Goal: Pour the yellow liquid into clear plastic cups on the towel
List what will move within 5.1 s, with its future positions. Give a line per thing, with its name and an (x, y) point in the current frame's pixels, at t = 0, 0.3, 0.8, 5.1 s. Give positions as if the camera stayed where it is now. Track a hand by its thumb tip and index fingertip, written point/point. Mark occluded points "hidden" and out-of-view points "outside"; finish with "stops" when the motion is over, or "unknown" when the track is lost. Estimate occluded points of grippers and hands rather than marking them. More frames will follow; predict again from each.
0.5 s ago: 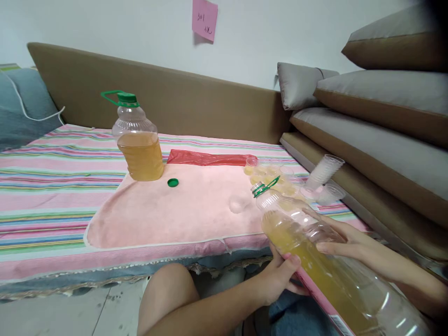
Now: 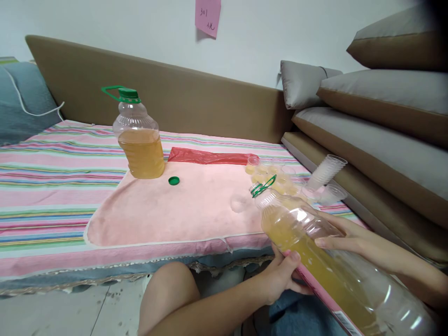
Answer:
left hand: (294, 254)/(306, 245) (292, 252)/(308, 245) (293, 252)/(308, 242) (290, 245)/(304, 240)
right hand: (312, 237)/(296, 207) (309, 236)/(291, 206) (308, 234)/(291, 206) (302, 230)/(290, 208)

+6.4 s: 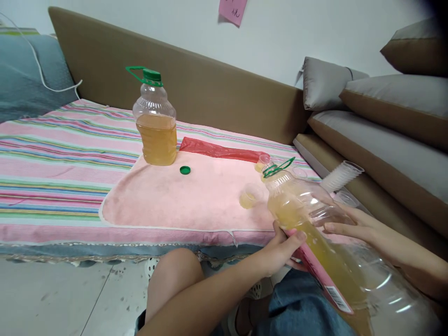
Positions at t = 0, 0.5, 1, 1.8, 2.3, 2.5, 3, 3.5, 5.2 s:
uncapped plastic jug of yellow liquid with green handle: (332, 248) (296, 228) (212, 168) (149, 160) (147, 155) stops
clear plastic cup: (249, 197) (249, 197) (249, 197) (249, 197) (249, 197) (249, 197) (249, 197) (251, 195) (277, 181)
left hand: (305, 233)/(298, 227) (277, 228)/(267, 192) (179, 171)/(172, 159) (103, 173)/(112, 173) (127, 174)/(124, 161) (175, 176)/(181, 170) (244, 204)/(240, 193) (243, 204)/(246, 197) (274, 188)/(274, 179)
right hand: (319, 221)/(304, 193) (298, 222)/(303, 177) (204, 183)/(234, 144) (135, 175)/(168, 139) (172, 164)/(201, 131) (243, 155)/(255, 134) (269, 196)/(264, 193) (262, 202)/(257, 197) (277, 191)/(278, 183)

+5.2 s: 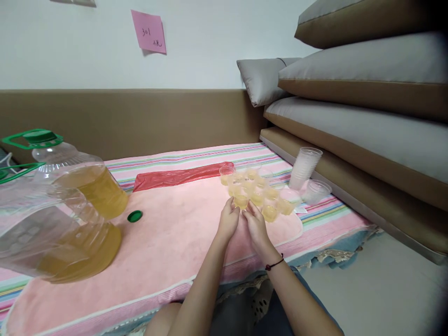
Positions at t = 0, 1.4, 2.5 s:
left hand: (239, 207)/(237, 196) (227, 216)/(223, 215) (223, 216)/(219, 215)
right hand: (242, 210)/(245, 197) (312, 187)/(328, 169) (314, 187)/(338, 166)

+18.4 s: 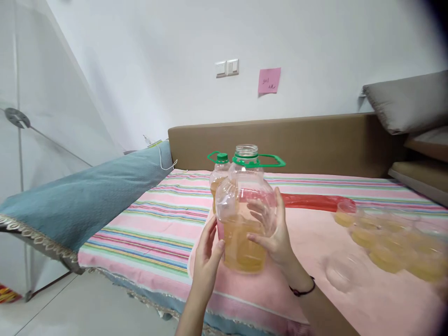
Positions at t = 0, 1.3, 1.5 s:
uncapped plastic jug of yellow liquid with green handle: (245, 215) outside outside

